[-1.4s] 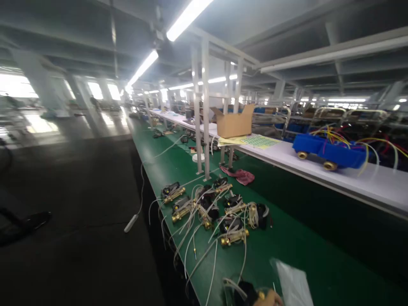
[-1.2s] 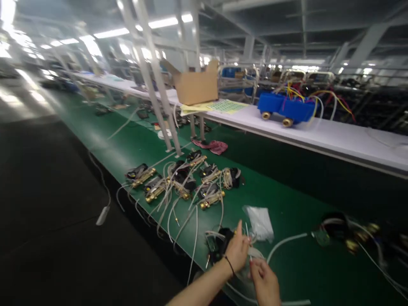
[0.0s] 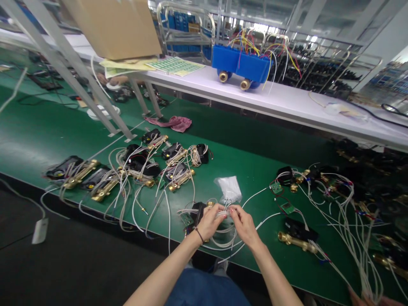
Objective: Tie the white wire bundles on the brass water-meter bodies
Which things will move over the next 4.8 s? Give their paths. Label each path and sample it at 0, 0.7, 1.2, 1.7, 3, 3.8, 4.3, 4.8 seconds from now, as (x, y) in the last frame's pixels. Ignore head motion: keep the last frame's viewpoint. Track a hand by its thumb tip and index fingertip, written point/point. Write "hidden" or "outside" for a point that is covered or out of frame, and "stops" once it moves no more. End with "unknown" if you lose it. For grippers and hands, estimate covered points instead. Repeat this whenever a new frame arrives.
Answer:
left hand: (225, 216)/(227, 212) (227, 217)/(229, 216) (227, 222)/(228, 222) (226, 225)/(227, 225) (226, 233)/(225, 231) unknown
right hand: (232, 211)/(227, 208) (233, 215)/(230, 214) (232, 215)/(232, 215) (232, 224)/(231, 225) (230, 232)/(230, 233) unknown

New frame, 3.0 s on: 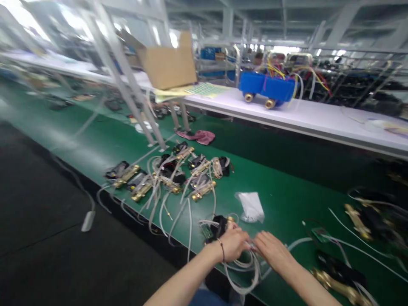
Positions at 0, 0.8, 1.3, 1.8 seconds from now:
brass water meter with black housing and white wires: (223, 231) (227, 231) (229, 231) (237, 232)

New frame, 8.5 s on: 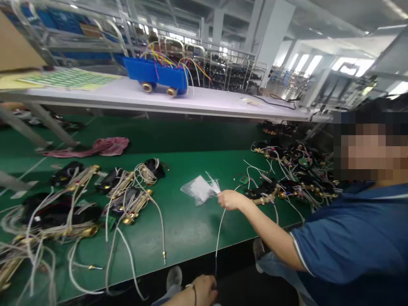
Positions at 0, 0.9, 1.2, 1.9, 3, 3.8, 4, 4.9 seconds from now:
brass water meter with black housing and white wires: (260, 195) (251, 192) (253, 191) (214, 212) (180, 225) (178, 223) (178, 224) (181, 225)
left hand: (215, 296)/(217, 294) (185, 240)/(188, 243) (201, 236)/(203, 238) (209, 225)/(205, 216) (204, 215)/(202, 223) (200, 214)/(193, 228) (177, 198)/(175, 211) (177, 199)/(174, 211)
right hand: (261, 243)/(266, 240) (259, 198)/(260, 190) (259, 192)/(260, 196) (220, 223)/(221, 227) (222, 232)/(229, 237) unknown

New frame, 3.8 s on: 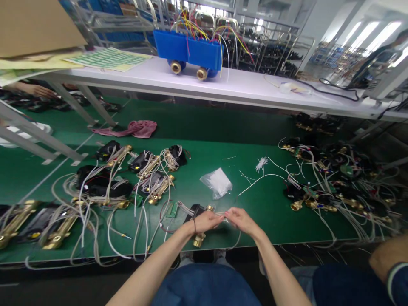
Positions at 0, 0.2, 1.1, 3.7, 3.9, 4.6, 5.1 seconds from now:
brass water meter with black housing and white wires: (199, 223) (199, 222) (202, 223) (196, 219) (195, 220) (191, 223) (190, 223)
left hand: (221, 215)/(213, 227) (199, 193)/(196, 205) (198, 193)/(195, 205) (215, 206)/(217, 208) (214, 207)/(214, 214) (220, 219)/(221, 218) (220, 220)/(219, 225)

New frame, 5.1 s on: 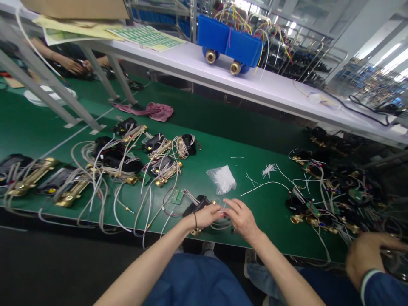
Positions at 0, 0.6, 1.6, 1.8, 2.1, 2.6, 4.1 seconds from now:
left hand: (226, 215)/(223, 219) (228, 218)/(224, 223) (227, 220)/(222, 222) (227, 220)/(222, 222) (227, 219)/(223, 222) (228, 222)/(223, 223) (231, 214)/(230, 216)
right hand: (228, 214)/(224, 212) (233, 208)/(227, 206) (229, 216)/(229, 215) (228, 215)/(230, 219) (230, 212)/(228, 215) (228, 212)/(229, 221) (233, 210)/(232, 214)

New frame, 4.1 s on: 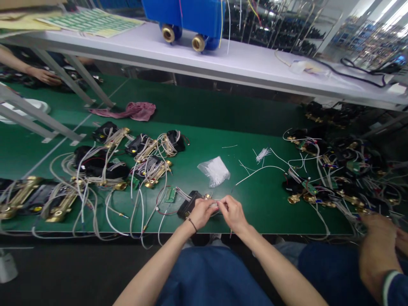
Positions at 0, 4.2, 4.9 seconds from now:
left hand: (219, 207)/(219, 209) (210, 290)/(212, 286) (149, 164)/(144, 166)
right hand: (219, 203)/(219, 207) outside/(249, 292) (289, 194)/(283, 192)

